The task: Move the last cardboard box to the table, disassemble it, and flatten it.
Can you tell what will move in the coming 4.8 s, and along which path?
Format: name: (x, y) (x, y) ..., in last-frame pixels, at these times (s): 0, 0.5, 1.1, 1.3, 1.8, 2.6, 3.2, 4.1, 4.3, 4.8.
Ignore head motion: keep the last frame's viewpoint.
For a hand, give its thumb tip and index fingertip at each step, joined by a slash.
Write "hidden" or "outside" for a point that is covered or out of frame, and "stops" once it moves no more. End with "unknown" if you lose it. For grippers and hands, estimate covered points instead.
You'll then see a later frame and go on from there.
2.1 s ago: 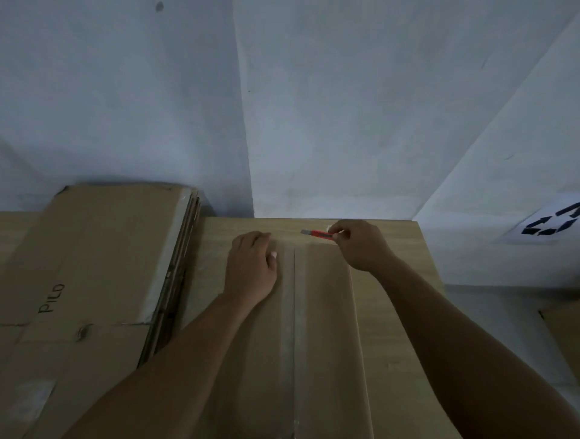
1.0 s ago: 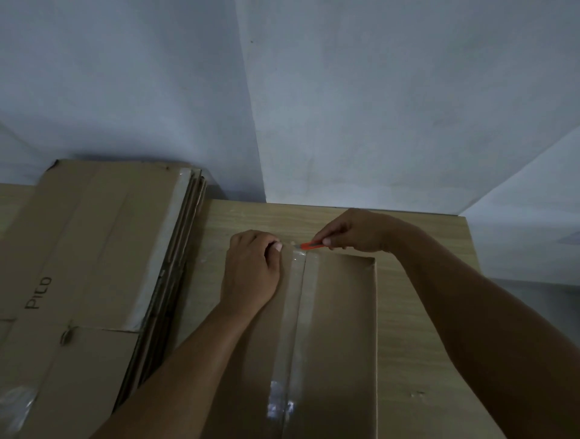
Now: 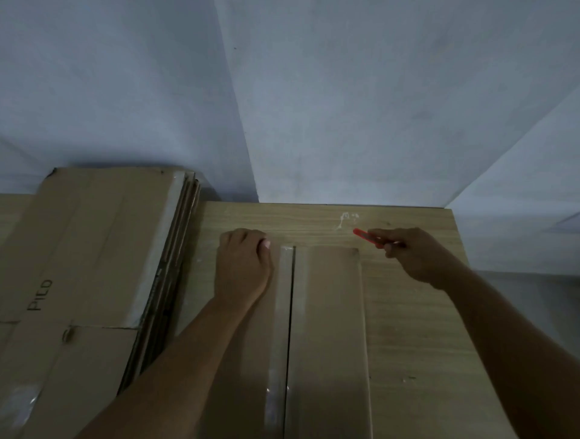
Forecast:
brown cardboard box with yellow printed lining: (288, 344) (290, 347) (288, 361) (292, 356) (296, 353) (300, 339) (303, 329) (321, 332) (317, 344) (312, 329)
red utility knife: (374, 239) (394, 330) outside outside outside stops
left hand: (261, 241)/(263, 246) (269, 292)/(259, 270) (251, 417)/(248, 370) (258, 408)/(253, 365) (258, 390)/(262, 354) (274, 337)/(266, 305) (278, 329)/(275, 305) (309, 347)/(276, 289) (260, 332)/(244, 278) (232, 348)/(224, 317)
right hand: (387, 245)/(370, 229) (393, 336)/(396, 318) outside/(422, 436) outside/(424, 421) (296, 430)/(322, 389) (315, 297)/(323, 275) (307, 240)/(314, 239) (368, 314)/(389, 289) (377, 310)/(398, 285) (360, 311)/(395, 287)

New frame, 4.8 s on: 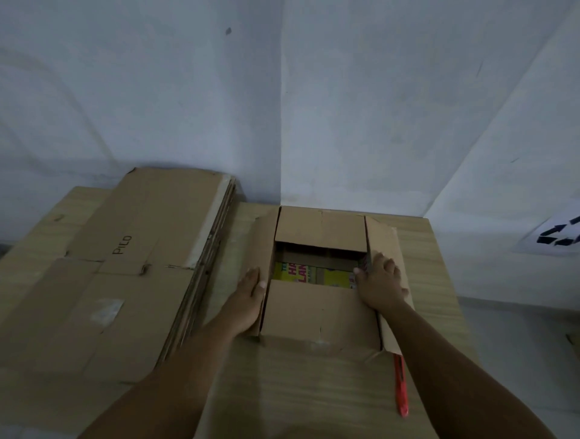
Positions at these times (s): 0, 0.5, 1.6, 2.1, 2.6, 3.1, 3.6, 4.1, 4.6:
brown cardboard box with yellow printed lining: (322, 279) (320, 279) (310, 314) (312, 302) (312, 302) (313, 299) (304, 298) (271, 298) (298, 272)
left hand: (264, 281)/(257, 268) (258, 283)/(250, 269) (262, 298)/(250, 271) (266, 265)/(257, 247) (266, 266)/(260, 249) (260, 267)/(253, 254) (201, 301)/(204, 284) (182, 283)/(187, 268) (282, 278)/(282, 254)
right hand: (357, 267)/(382, 256) (322, 280)/(326, 287) (301, 322)/(297, 307) (344, 245)/(348, 238) (334, 242)/(346, 214) (335, 242)/(347, 218) (218, 354)/(229, 304) (225, 286)/(249, 252) (342, 296)/(416, 282)

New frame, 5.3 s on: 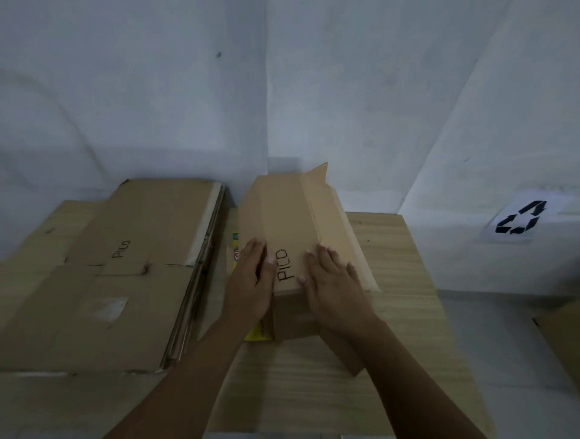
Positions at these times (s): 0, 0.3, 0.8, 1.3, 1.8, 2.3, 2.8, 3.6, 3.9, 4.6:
brown cardboard box with yellow printed lining: (295, 258) (291, 257) (301, 256) (305, 251) (309, 254) (303, 253) (297, 252) (287, 259) (281, 285) (278, 303)
left hand: (272, 255)/(263, 240) (234, 268)/(234, 264) (284, 256)/(293, 248) (278, 273)/(285, 260) (242, 256)/(247, 258) (247, 254)/(235, 232) (268, 189)/(237, 178) (282, 265)/(265, 257) (266, 275)/(262, 276) (235, 327)/(204, 328)
right hand: (302, 272)/(308, 246) (304, 272)/(309, 248) (344, 242)/(331, 239) (293, 242)/(302, 222) (291, 250)/(302, 229) (288, 251)/(300, 229) (293, 255)/(301, 231) (283, 232)/(292, 223) (303, 286)/(319, 267) (311, 326)/(354, 299)

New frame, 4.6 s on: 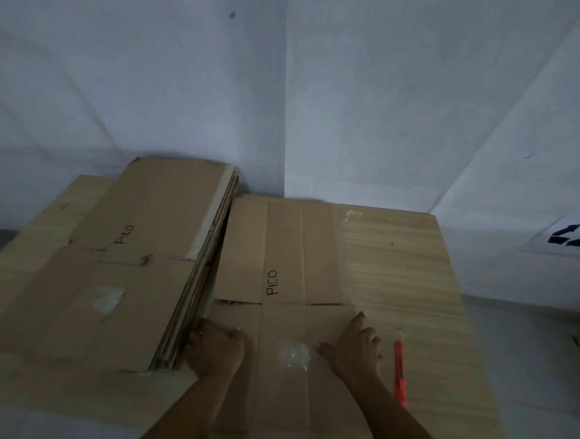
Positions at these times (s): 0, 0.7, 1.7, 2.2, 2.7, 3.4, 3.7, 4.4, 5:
brown cardboard box with yellow printed lining: (283, 308) (285, 309) (132, 214) (114, 253) (116, 255) (123, 257) (121, 262) (266, 356) outside
stack of flattened cardboard boxes: (130, 256) (130, 256) (130, 256) (130, 256) (130, 256) (127, 264) (126, 269) (267, 360) outside
left hand: (235, 328)/(203, 324) (212, 317)/(203, 295) (49, 214)/(55, 195) (43, 259)/(48, 248) (60, 270)/(52, 250) (65, 271)/(68, 261) (63, 276)/(65, 260) (199, 337)/(207, 297) outside/(431, 431)
right hand: (317, 338)/(368, 313) (360, 341)/(375, 319) (208, 239)/(235, 216) (171, 268)/(195, 255) (154, 274)/(198, 262) (158, 272)/(199, 287) (161, 281)/(192, 288) outside outside

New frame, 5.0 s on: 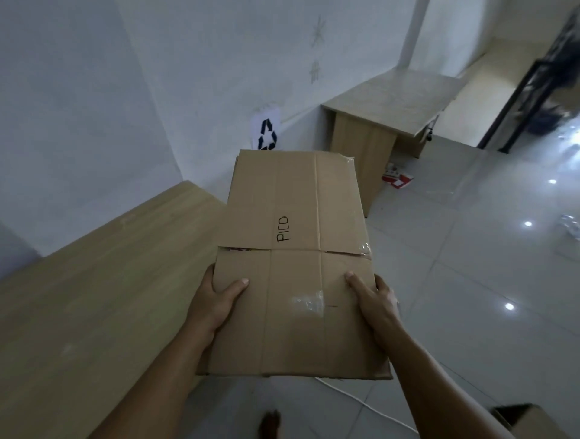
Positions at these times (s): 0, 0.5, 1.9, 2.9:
brown cardboard box with yellow printed lining: (295, 258) (345, 205) (344, 171) (320, 238)
stack of flattened cardboard boxes: (295, 265) (347, 207) (349, 168) (324, 238)
left hand: (246, 278)/(230, 263) (306, 217)/(294, 209) (337, 183)/(321, 189) (317, 252)/(306, 255)
right hand: (351, 271)/(359, 274) (391, 213)/(397, 223) (366, 162)/(368, 167) (333, 229)/(334, 229)

